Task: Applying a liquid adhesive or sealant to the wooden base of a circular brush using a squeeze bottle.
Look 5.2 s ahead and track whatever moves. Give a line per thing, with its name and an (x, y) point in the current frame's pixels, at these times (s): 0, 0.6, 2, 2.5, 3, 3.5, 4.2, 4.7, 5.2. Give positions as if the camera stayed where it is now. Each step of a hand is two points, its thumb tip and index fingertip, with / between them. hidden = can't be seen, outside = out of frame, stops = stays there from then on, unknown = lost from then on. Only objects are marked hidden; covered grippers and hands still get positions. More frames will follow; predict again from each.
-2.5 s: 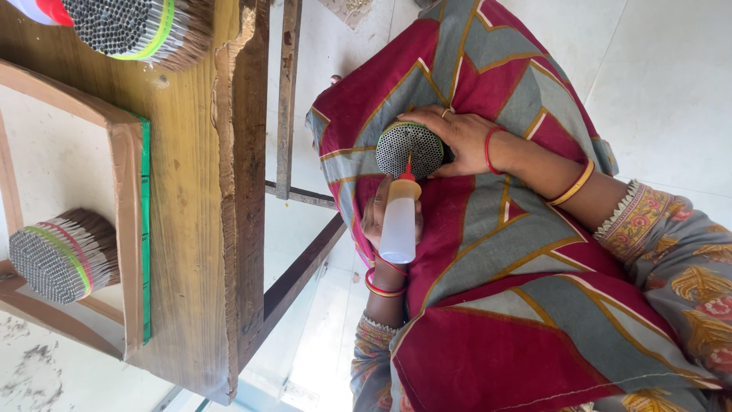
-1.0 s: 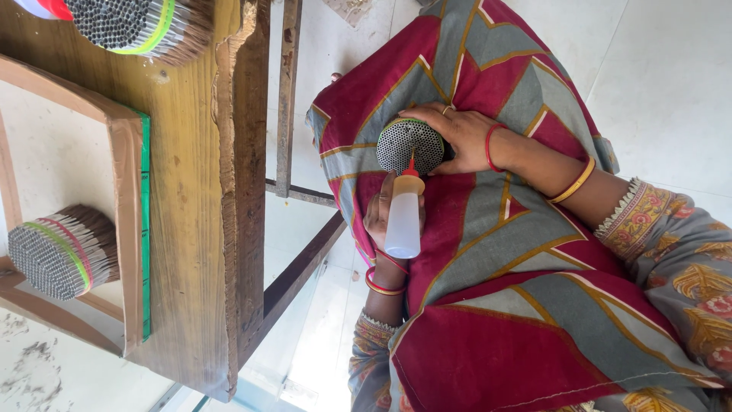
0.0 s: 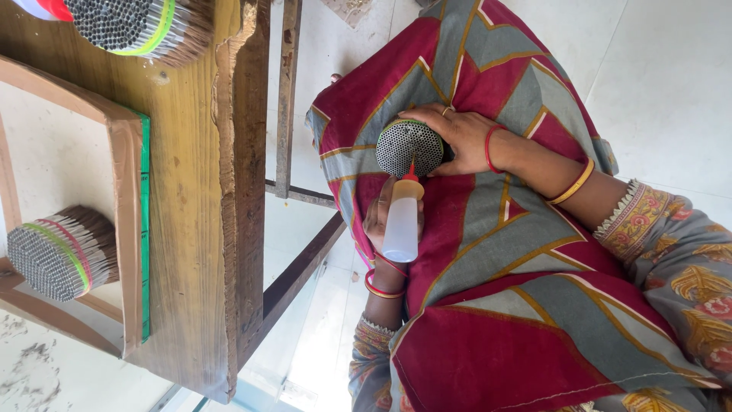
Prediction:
translucent squeeze bottle with red nozzle: (403, 219) (402, 221) (404, 225) (404, 227) (404, 230) (402, 232) (404, 232) (405, 232) (386, 213)
left hand: (419, 198)/(393, 179) (421, 202)/(387, 184) (424, 207)/(396, 183) (423, 207)/(397, 185) (426, 210)/(398, 189) (424, 212)/(397, 189) (424, 211)/(403, 195) (425, 214)/(404, 197) (405, 193)/(388, 176)

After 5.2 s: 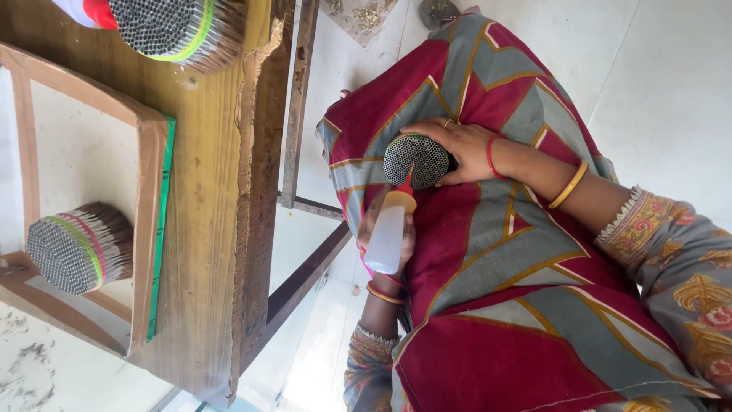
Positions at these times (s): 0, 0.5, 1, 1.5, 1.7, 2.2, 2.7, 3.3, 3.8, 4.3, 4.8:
translucent squeeze bottle with red nozzle: (390, 229) (388, 209) (390, 207) (392, 207) stops
left hand: (410, 210)/(394, 192) (408, 188)/(393, 176) (407, 185)/(381, 172) (412, 186)/(379, 169) (412, 185)/(382, 170) (411, 184)/(380, 167) (410, 185)/(379, 171) (412, 184)/(383, 170) (413, 185)/(386, 169) (413, 187)/(385, 168) (414, 187)/(392, 177)

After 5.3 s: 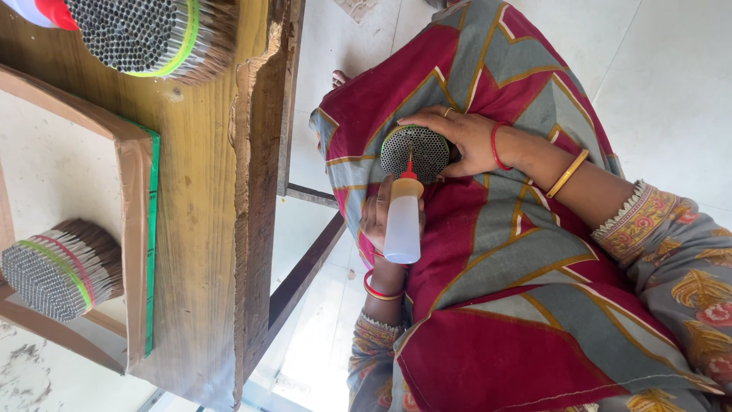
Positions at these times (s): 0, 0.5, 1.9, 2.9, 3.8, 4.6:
left hand: (419, 194)/(395, 182) (422, 198)/(391, 178) (420, 203)/(390, 188) (420, 204)/(393, 187) (425, 209)/(403, 196) (427, 210)/(400, 193)

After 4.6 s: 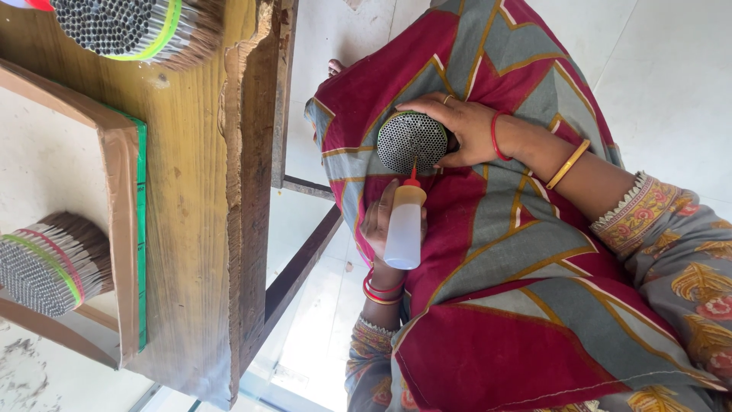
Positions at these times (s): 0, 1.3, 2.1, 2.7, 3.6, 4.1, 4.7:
left hand: (425, 203)/(398, 186) (422, 203)/(397, 191) (423, 209)/(396, 189) (423, 207)/(399, 197) (425, 213)/(402, 197) (420, 218)/(398, 198) (429, 198)/(401, 184)

